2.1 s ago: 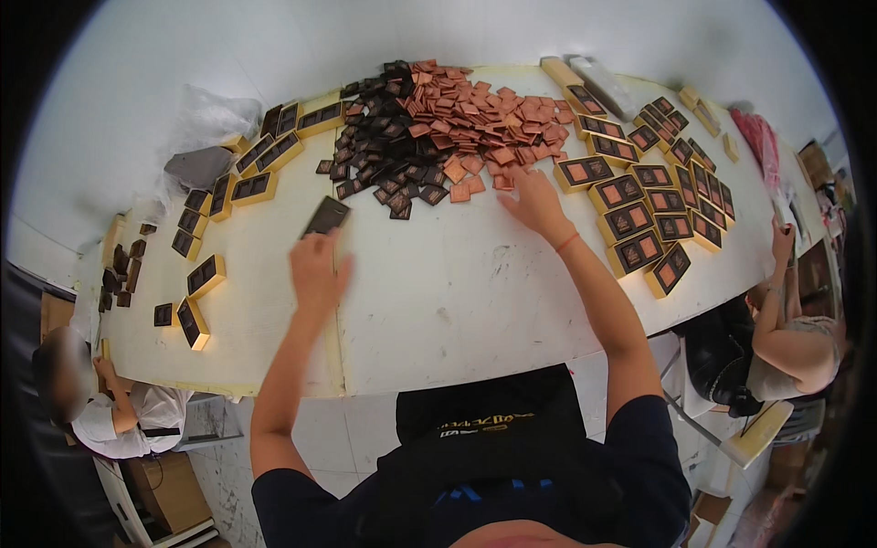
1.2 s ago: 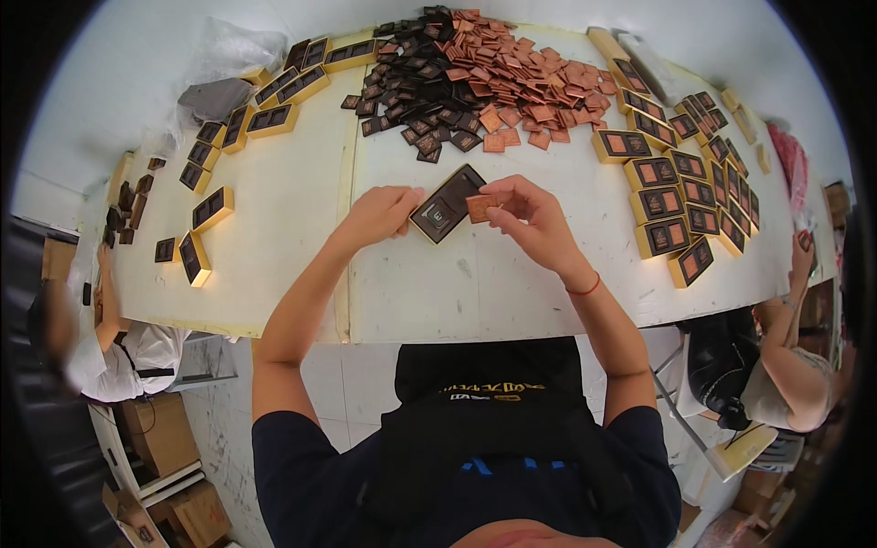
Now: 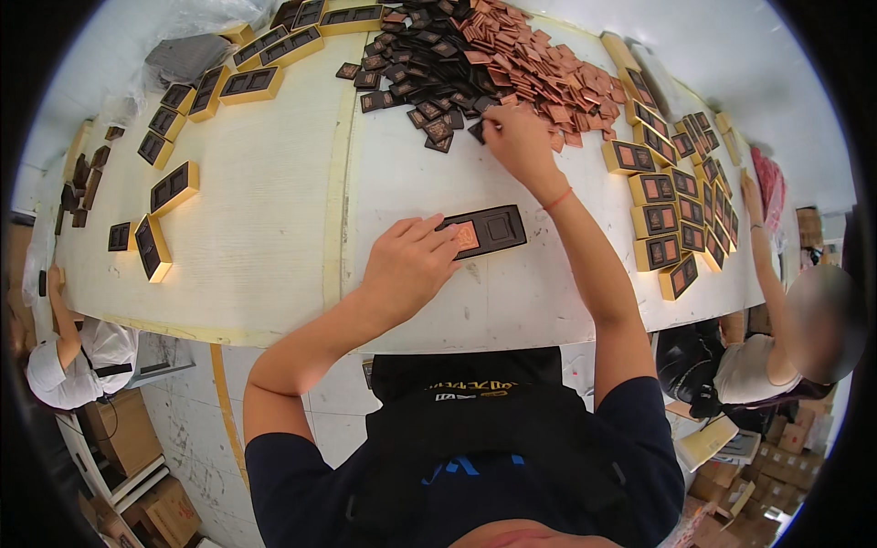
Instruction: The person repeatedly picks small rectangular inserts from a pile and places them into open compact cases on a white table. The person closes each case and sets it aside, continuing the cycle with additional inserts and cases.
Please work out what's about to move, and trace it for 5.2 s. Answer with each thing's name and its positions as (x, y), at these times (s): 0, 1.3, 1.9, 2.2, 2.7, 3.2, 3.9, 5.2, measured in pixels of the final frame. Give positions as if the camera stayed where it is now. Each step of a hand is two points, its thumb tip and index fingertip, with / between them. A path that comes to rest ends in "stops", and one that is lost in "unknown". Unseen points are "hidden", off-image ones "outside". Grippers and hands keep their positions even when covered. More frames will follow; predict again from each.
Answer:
gold box with black tray: (482, 232) (487, 285) stops
gold box with black tray: (174, 188) (174, 188) (415, 194) (431, 195) (429, 202) (440, 196) (434, 204) (432, 275)
gold box with black tray: (152, 248) (152, 248) (152, 248) (152, 248) (152, 248) (152, 248) (152, 248) (409, 175)
copper square insert: (465, 236) (470, 314) stops
dark square insert: (480, 130) (502, 285) stops
dark square insert: hidden (473, 160) (478, 153) (424, 183) (414, 206) (416, 205) (418, 209) (416, 286)
copper square insert: hidden hidden hidden hidden hidden (496, 138) (455, 201) (450, 265)
left hand: (452, 264)/(458, 241) (270, 152)/(236, 134) (396, 225)/(386, 159) (416, 229)/(403, 151) (405, 229)/(405, 184) (408, 229)/(416, 202) (412, 234)/(418, 205) (385, 212)/(376, 157)
right hand: (486, 127)/(488, 117) (485, 202)/(490, 169) (478, 157)/(481, 143) (430, 179)/(425, 168) (433, 195)/(427, 191) (497, 146)/(499, 137) (476, 218)/(453, 204) (436, 141)/(458, 123)

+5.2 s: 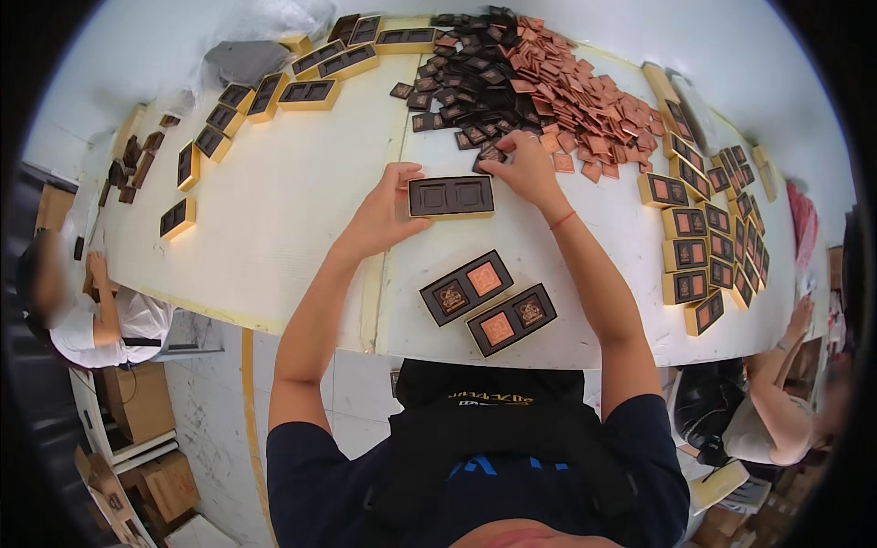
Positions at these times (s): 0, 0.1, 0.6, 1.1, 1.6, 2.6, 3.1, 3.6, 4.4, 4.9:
gold box with black tray: (451, 196) (449, 198) (444, 205) (457, 206) (458, 208) (461, 246) stops
gold box with black tray: (310, 93) (310, 93) (310, 93) (310, 93) (310, 93) (304, 100) (405, 170) (421, 181) (429, 195) (427, 197)
dark square insert: (489, 160) (489, 161) (439, 202) (441, 208) (441, 209) (444, 252) stops
copper square insert: hidden hidden hidden (546, 147) (502, 183) (479, 240) stops
dark square insert: hidden hidden hidden hidden hidden (486, 165) (490, 162) (417, 186) (420, 200) (421, 201)
copper square insert: hidden hidden hidden hidden hidden hidden hidden hidden (525, 143) (451, 191)
left hand: (427, 228)/(422, 177) (427, 225)/(417, 170) (434, 234)/(428, 175) (434, 208)/(428, 191) (435, 209)/(433, 192) (312, 114)/(309, 85) (402, 192)/(396, 147) (431, 204)/(419, 167) (420, 196)/(426, 181) (433, 201)/(416, 189)
right hand: (479, 165)/(501, 150) (482, 165)/(503, 149) (451, 199)/(439, 188) (538, 162)/(535, 152) (507, 186)/(495, 167) (482, 226)/(470, 205) (493, 167)/(493, 150) (428, 187)/(430, 171) (527, 144)/(527, 136) (462, 187)/(452, 173)

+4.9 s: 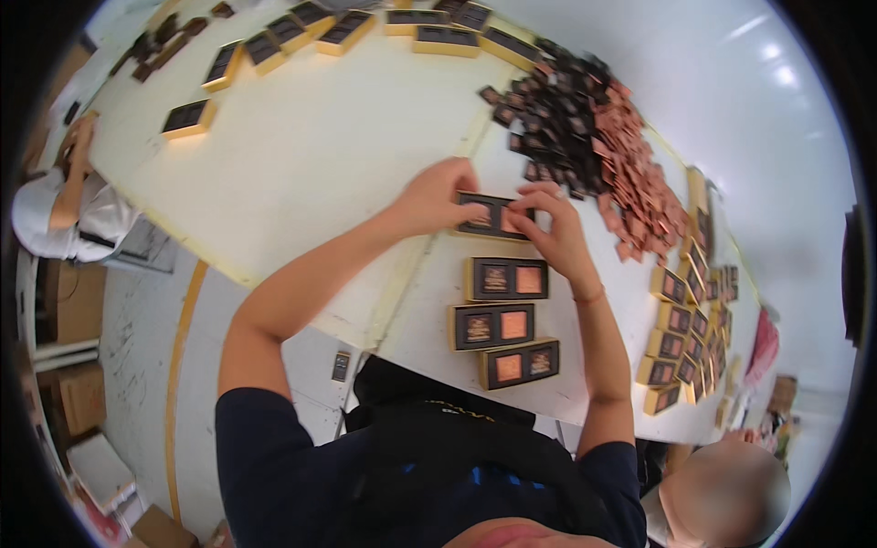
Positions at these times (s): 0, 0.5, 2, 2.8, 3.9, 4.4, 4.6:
gold box with black tray: (508, 279) (502, 287) (584, 323) stops
gold box with black tray: (495, 216) (501, 248) (598, 288) stops
gold box with black tray: (188, 118) (181, 119) (521, 257) stops
dark square insert: (493, 279) (493, 288) hidden hidden (586, 326) stops
dark square insert: (478, 214) hidden hidden (590, 285) stops
copper square insert: (514, 219) hidden (614, 289) stops
dark square insert: hidden (558, 221) (525, 244) (507, 254) stops
left hand: (485, 218)/(471, 198) (211, 105)/(179, 106) (491, 275)/(513, 220) (486, 279)/(518, 209) (484, 273)/(509, 249) stops
right hand: (519, 218)/(516, 200) (464, 306)/(471, 229) (531, 249)/(524, 242) (507, 251)/(518, 242) (564, 258)/(556, 247) (551, 268)/(543, 248) (550, 268)/(544, 243)

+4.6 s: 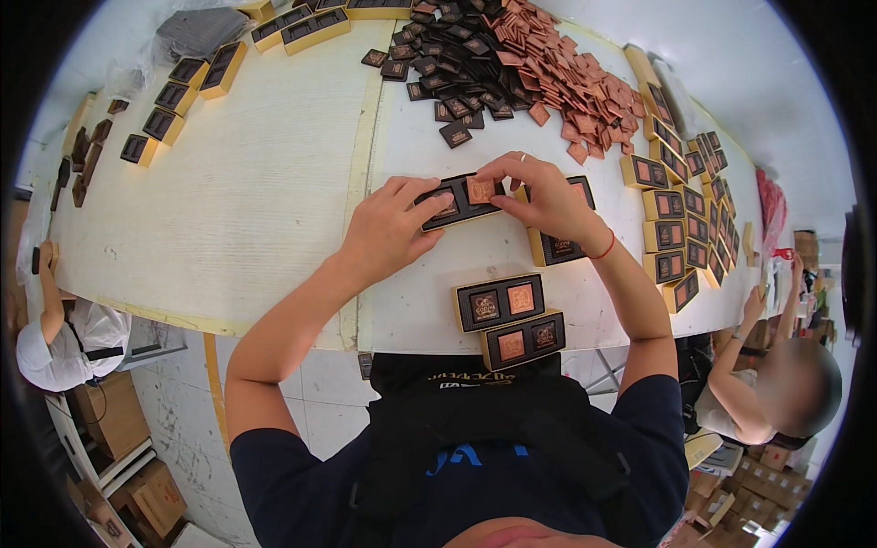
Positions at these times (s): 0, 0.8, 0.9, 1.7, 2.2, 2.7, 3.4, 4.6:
gold box with black tray: (525, 341) (525, 341) (525, 341) (503, 353) (575, 312) (628, 287) (639, 286) (639, 286)
gold box with black tray: (500, 301) (500, 301) (500, 301) (489, 300) (565, 266) (621, 248) stops
gold box with black tray: (566, 241) (566, 241) (566, 241) (566, 241) (566, 241) (638, 218) (653, 224) (653, 224)
gold box with black tray: (459, 201) (461, 201) (459, 199) (460, 203) (560, 203) (610, 195) stops
gold box with black tray: hidden hidden hidden hidden hidden hidden (247, 185) (483, 243)
gold box with black tray: (281, 26) (281, 26) (281, 26) hidden hidden hidden (279, 24) (283, 170)
copper square insert: (511, 345) (511, 345) (511, 345) (550, 323) (572, 310) (627, 287) stops
dark square insert: (484, 306) (484, 306) (484, 306) (531, 281) (556, 268) (614, 249) stops
copper square insert: (519, 297) (519, 297) (519, 297) (563, 280) (588, 271) (639, 251) stops
dark square insert: (560, 245) (560, 245) (560, 245) (560, 245) (560, 245) (654, 222) stops
copper square insert: (583, 233) (583, 233) (583, 233) (583, 233) (583, 233) (649, 222) (664, 229) (664, 229)
dark square insert: (443, 207) (444, 206) (443, 204) (443, 208) hidden hidden (598, 196) (598, 196)
copper square insert: (481, 189) (489, 183) (481, 185) (483, 198) (579, 204) (621, 196) stops
dark square insert: hidden hidden hidden hidden hidden hidden (442, 143) (499, 245)
left hand: (433, 232)/(450, 196) (433, 233)/(441, 200) (433, 233)/(441, 200) (432, 270)/(439, 204) (491, 294)/(551, 215) (564, 275)/(603, 208) (293, 37)/(270, 18) (486, 268)/(490, 216)
right hand: (499, 199)/(479, 176) (486, 184)/(504, 177) (481, 192)/(503, 187) (473, 379)/(459, 305) (534, 337)/(562, 272) (597, 314)/(618, 253) (583, 323)/(595, 305) (513, 238)/(501, 228)

